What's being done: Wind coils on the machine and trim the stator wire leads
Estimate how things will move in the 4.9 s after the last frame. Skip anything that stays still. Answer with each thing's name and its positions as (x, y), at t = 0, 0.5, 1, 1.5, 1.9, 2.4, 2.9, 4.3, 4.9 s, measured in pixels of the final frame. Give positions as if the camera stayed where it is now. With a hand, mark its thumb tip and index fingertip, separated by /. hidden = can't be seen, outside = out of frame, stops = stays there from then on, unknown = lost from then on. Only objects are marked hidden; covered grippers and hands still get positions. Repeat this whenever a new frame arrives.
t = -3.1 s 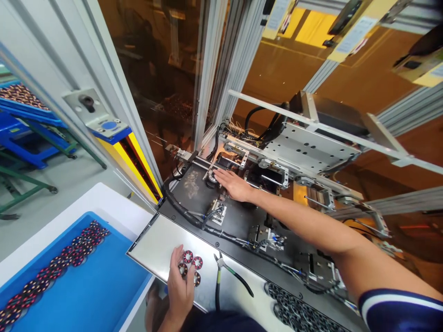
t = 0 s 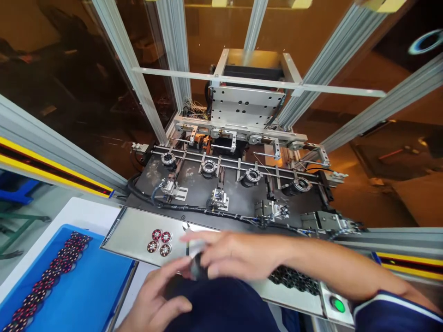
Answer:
black stator core: (197, 261) (209, 166) (208, 167) (206, 168) (210, 166) stops
black stator core: hidden hidden hidden hidden hidden (283, 281) (248, 289) (225, 300) (257, 175)
left hand: (184, 293)/(183, 261) (173, 249)/(171, 240) (175, 248)/(174, 240) (167, 249)/(167, 242) (180, 263)/(178, 252) (219, 271)/(216, 259) (215, 287)/(214, 270) (213, 309)/(220, 283) (199, 262)/(194, 249)
right hand: (209, 264)/(205, 269) (210, 167)/(210, 172) (204, 170)/(205, 168) (220, 172)/(207, 168) (237, 185)/(219, 170) (276, 288)/(272, 279) (242, 289)/(240, 282) (239, 305)/(235, 309) (257, 175)/(255, 179)

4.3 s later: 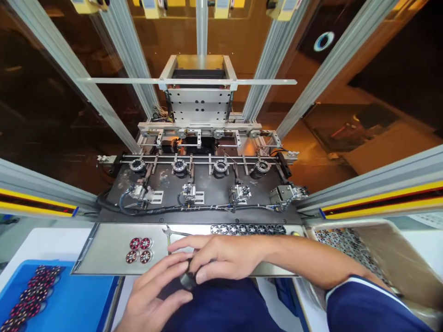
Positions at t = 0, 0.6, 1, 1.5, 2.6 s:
black stator core: (188, 277) (221, 165) (220, 166) (223, 167) (216, 178)
left hand: (184, 291)/(184, 265) (175, 257)/(171, 246) (174, 255)/(171, 245) (189, 259)/(188, 246) (172, 279)/(182, 265)
right hand: (198, 277)/(197, 281) (223, 166)/(223, 170) (220, 169)/(222, 172) (221, 163)/(220, 159) (203, 272)/(199, 265)

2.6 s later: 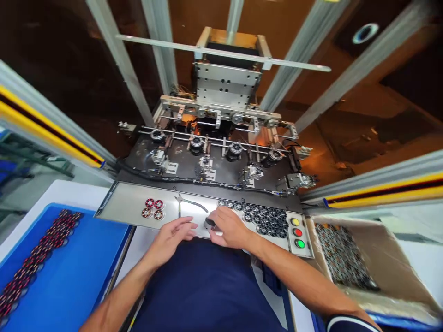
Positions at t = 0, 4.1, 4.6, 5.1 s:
black stator core: (210, 222) (274, 154) (276, 153) (277, 151)
right hand: (211, 230)/(208, 224) (291, 168)/(274, 153) (278, 157)/(266, 150) (256, 155)/(234, 149)

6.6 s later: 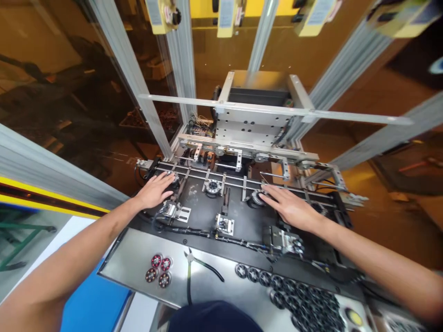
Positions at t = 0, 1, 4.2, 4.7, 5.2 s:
left hand: (173, 190)/(175, 178) (157, 259)/(150, 243) (107, 267)/(102, 261) (96, 263)/(89, 259) (145, 262)/(145, 250)
right hand: (282, 204)/(262, 196) outside unknown

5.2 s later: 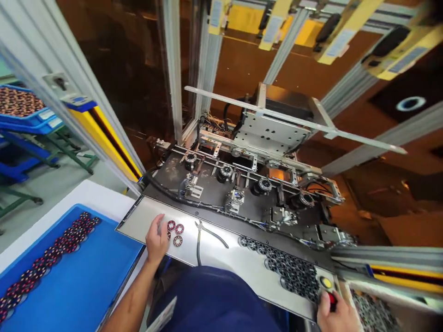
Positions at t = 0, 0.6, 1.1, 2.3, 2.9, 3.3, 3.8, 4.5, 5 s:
left hand: (164, 223)/(162, 215) (171, 221)/(170, 220) stops

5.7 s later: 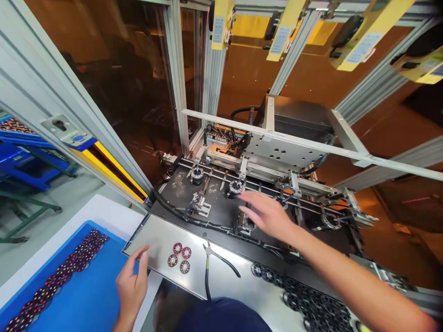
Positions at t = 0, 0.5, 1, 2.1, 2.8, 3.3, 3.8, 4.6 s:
left hand: (145, 256)/(146, 249) (148, 246)/(149, 239) (195, 186)/(197, 176) (198, 185)/(198, 174) (236, 201)/(235, 191) (235, 201)/(238, 190) (233, 203)/(239, 190) (277, 215)/(277, 201)
right hand: (242, 209)/(238, 201) (199, 180)/(201, 177) (201, 168)/(204, 168) (251, 198)/(248, 193) (237, 183)/(239, 181) unknown

